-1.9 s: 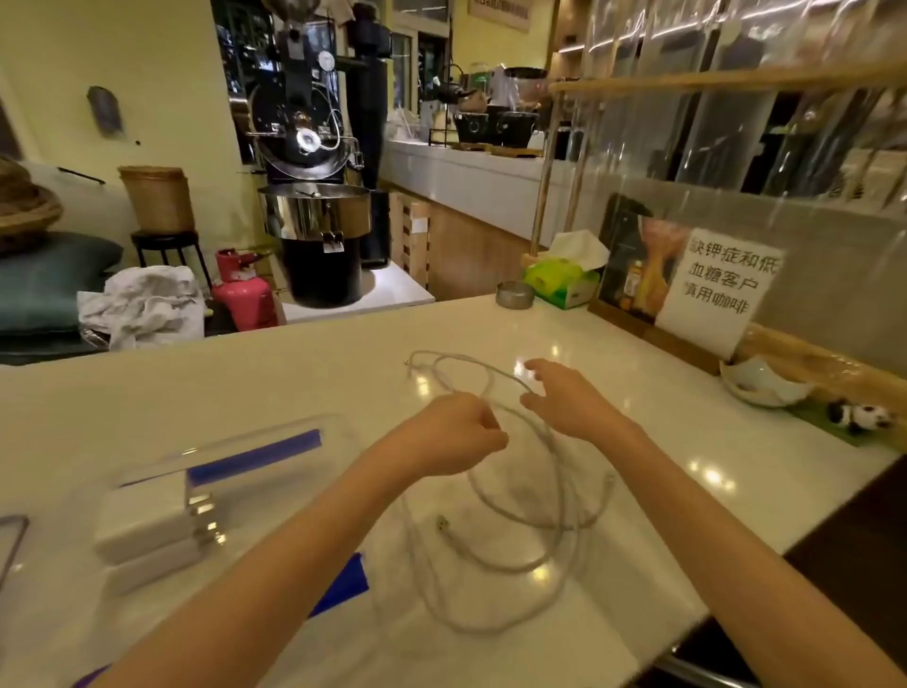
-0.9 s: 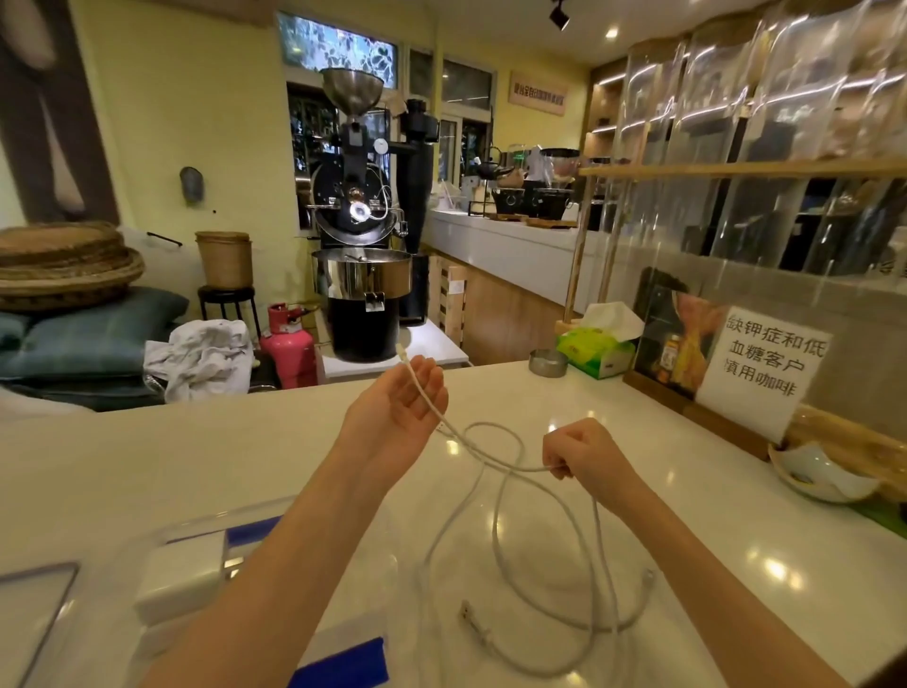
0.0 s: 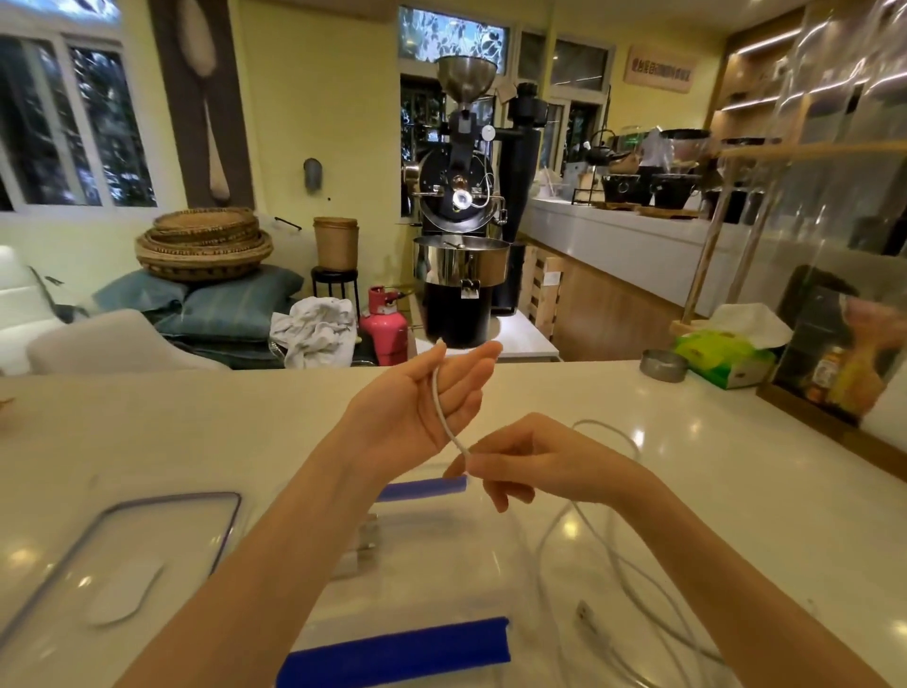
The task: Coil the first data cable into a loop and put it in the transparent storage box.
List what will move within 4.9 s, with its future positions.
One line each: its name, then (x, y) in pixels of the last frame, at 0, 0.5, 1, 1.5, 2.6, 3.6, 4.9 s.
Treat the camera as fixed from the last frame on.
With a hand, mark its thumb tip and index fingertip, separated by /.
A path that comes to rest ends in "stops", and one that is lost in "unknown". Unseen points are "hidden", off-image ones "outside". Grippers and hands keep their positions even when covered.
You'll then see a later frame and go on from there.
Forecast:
white data cable (first): (468, 454) (459, 415) (422, 406) (416, 386) (374, 371) (406, 402) (419, 421)
left hand: (448, 345)/(499, 352) (455, 364)/(513, 397) (416, 352)/(468, 359) (402, 305)/(453, 312) (348, 313)/(411, 307) (394, 363)/(444, 376) (427, 371)/(458, 400)
right hand: (459, 460)/(438, 473) (467, 384)/(492, 398) (432, 398)/(423, 389) (457, 435)/(473, 490) (399, 426)/(373, 414) (413, 395)/(391, 374) (423, 379)/(425, 390)

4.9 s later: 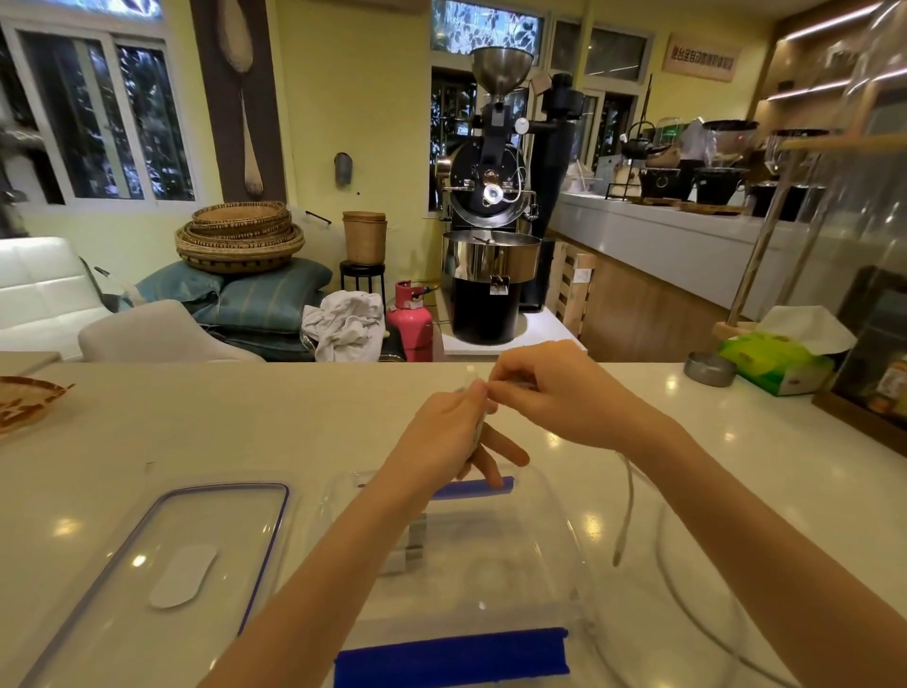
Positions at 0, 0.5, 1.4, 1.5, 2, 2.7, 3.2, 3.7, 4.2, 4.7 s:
white data cable (first): (479, 423) (438, 386) (487, 437) (485, 436) (470, 427) (470, 460) (479, 450) (506, 431) (486, 413) (478, 405)
left hand: (483, 371)/(510, 402) (414, 334)/(471, 335) (503, 395)/(531, 444) (496, 399)/(533, 448) (478, 398)/(516, 454) (484, 403)/(490, 444) (460, 391)/(495, 431) (480, 416)/(507, 430) (454, 405)/(478, 414) (439, 388)/(464, 398)
right hand: (479, 380)/(479, 391) (466, 426)/(420, 379) (508, 440)/(506, 443) (504, 430)/(492, 430) (489, 417)/(500, 403) (484, 427)/(471, 362) (497, 418)/(485, 406) (524, 402)/(506, 383) (546, 377)/(526, 373) (540, 396)/(544, 436)

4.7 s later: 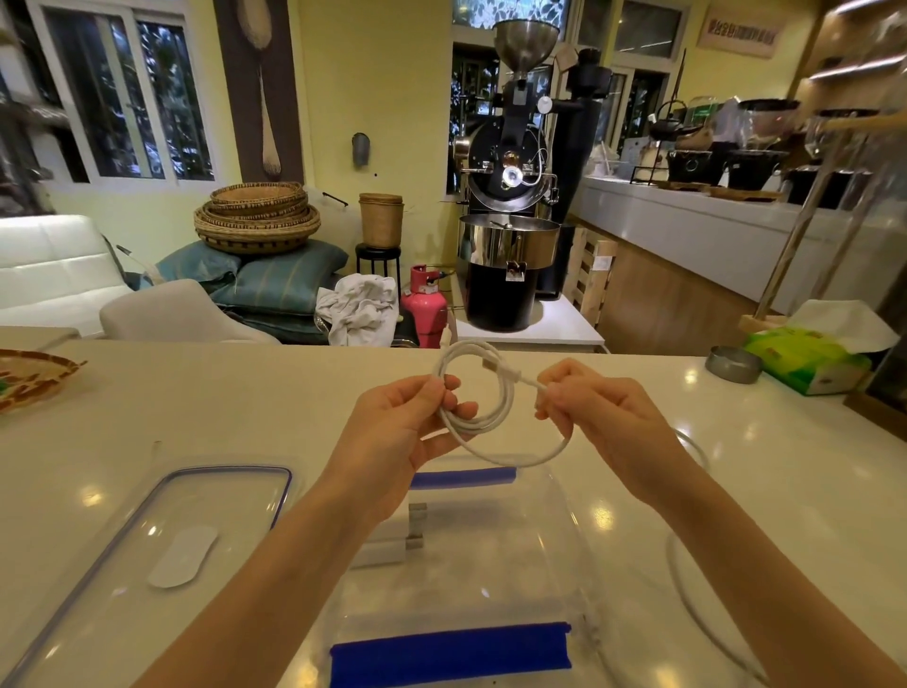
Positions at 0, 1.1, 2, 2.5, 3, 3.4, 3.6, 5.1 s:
white data cable (first): (483, 397) (530, 433) (520, 441) (524, 458) (532, 459) (547, 485) (549, 499) (496, 555)
left hand: (443, 377)/(470, 389) (496, 410)/(524, 428) (486, 416)/(510, 426) (501, 426)/(531, 435) (510, 424)/(541, 427) (530, 451)/(562, 458) (532, 462)/(561, 471) (488, 508)/(474, 527)
right hand: (550, 390)/(552, 432) (542, 379)/(514, 379) (535, 412)/(520, 395) (518, 416)/(530, 419) (523, 434)/(500, 422) (541, 422)/(510, 432) (537, 447)/(523, 453) (497, 499)/(488, 502)

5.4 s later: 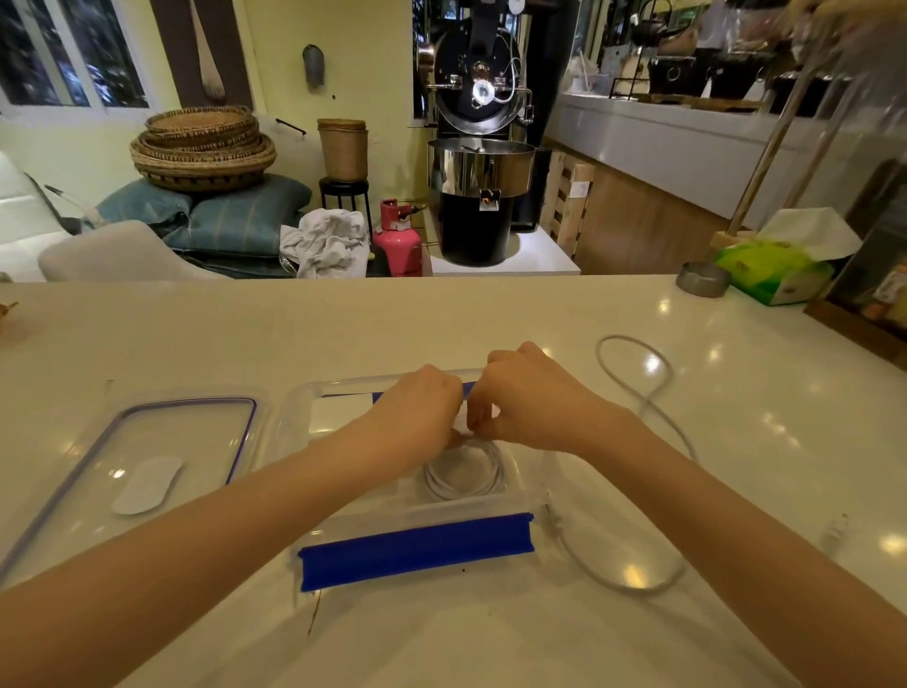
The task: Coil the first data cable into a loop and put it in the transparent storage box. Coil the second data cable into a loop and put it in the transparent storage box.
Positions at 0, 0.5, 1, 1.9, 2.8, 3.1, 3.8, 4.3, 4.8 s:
white data cable (second): (666, 468) (666, 468) (686, 471) (723, 466) (506, 353) (504, 342) (511, 324) (458, 295) (479, 294)
left hand: (465, 427)/(446, 426) (496, 400)/(494, 401) (676, 571)/(664, 553) (668, 373)/(730, 407) (435, 216)/(484, 199) (481, 245)/(522, 248) (521, 256)/(541, 269) (423, 192)/(458, 183) (500, 262)/(530, 297)
right hand: (462, 413)/(468, 420) (565, 410)/(554, 409) (645, 588)/(641, 566) (661, 356)/(650, 354) (500, 375)/(477, 343) (504, 344)/(491, 344) (520, 272)/(494, 274) (479, 364)/(461, 350) (494, 239)/(475, 232)

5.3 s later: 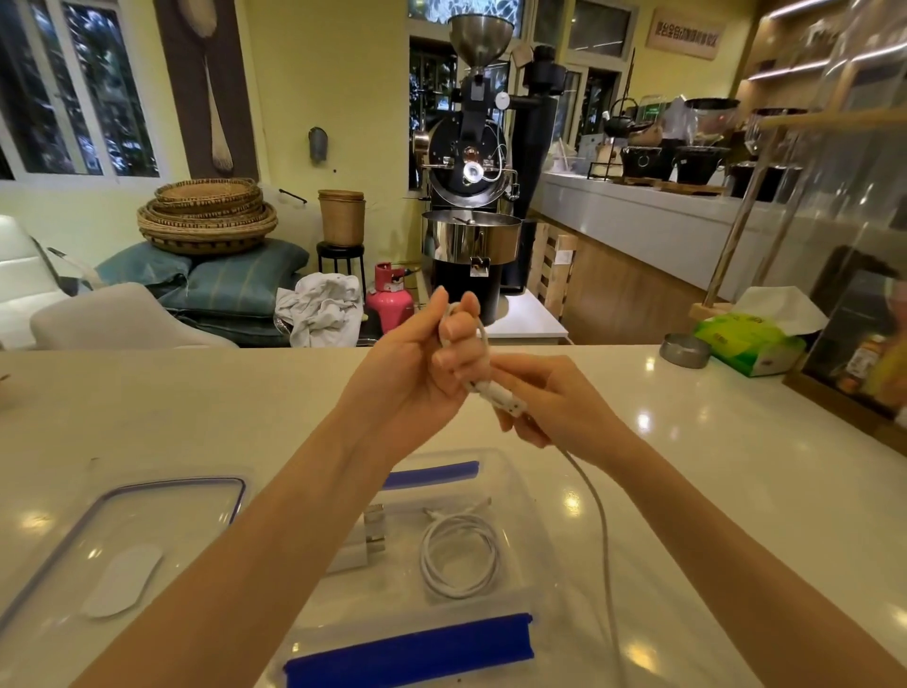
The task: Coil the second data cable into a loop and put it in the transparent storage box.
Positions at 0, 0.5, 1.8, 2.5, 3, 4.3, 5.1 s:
white data cable (second): (482, 369) (456, 421) (431, 399) (474, 414) (435, 391) (462, 442) (490, 419)
left hand: (451, 280)/(479, 298) (473, 338)/(491, 385) (443, 327)/(472, 354) (481, 347)/(500, 406) (425, 324)/(457, 349) (480, 366)/(497, 443) (475, 421)/(493, 419)
right hand: (487, 368)/(459, 367) (471, 434)/(450, 439) (472, 430)/(450, 433) (500, 368)/(479, 362) (451, 463)/(434, 452) (461, 411)/(451, 407) (499, 384)/(495, 382)

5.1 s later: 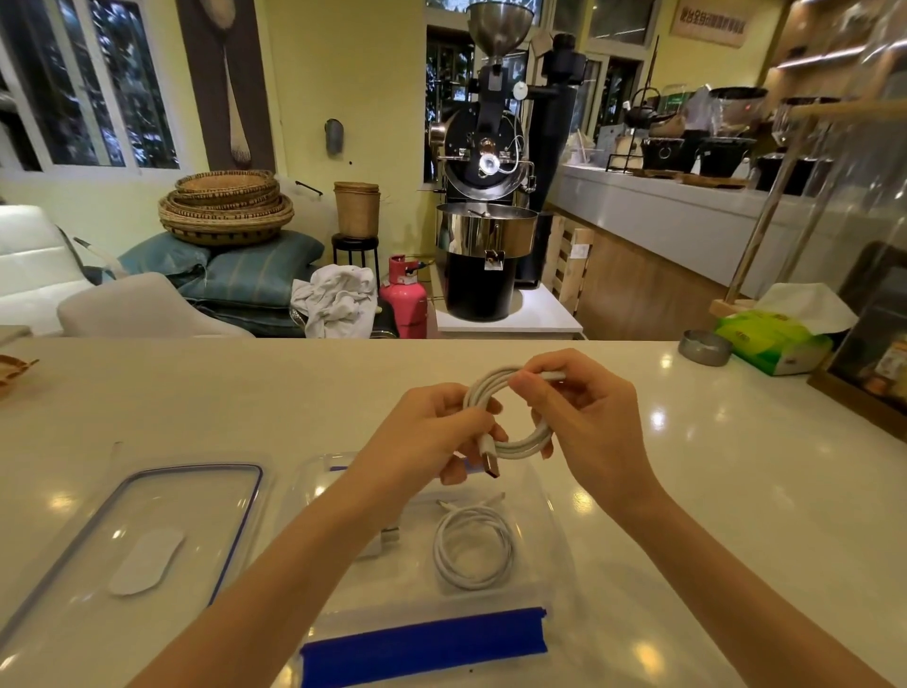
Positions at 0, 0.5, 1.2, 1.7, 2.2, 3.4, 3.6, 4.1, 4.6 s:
white data cable (second): (507, 413) (507, 412) (498, 436) (494, 424) (488, 411) (483, 454) (481, 443) (466, 470) (393, 557)
left hand: (492, 414)/(511, 413) (489, 417)/(486, 434) (476, 437)/(472, 459) (472, 424)/(465, 439) (464, 414)/(462, 423) (468, 447)/(453, 467) (475, 439)/(471, 451) (423, 462)/(441, 474) (368, 533)/(357, 559)
right hand: (518, 378)/(513, 376) (519, 379)/(512, 368) (503, 391)/(481, 374) (490, 416)/(480, 396) (526, 377)/(483, 398) (478, 423)/(476, 457) (483, 413)/(482, 448) (472, 441)/(469, 478) (385, 540)/(406, 549)

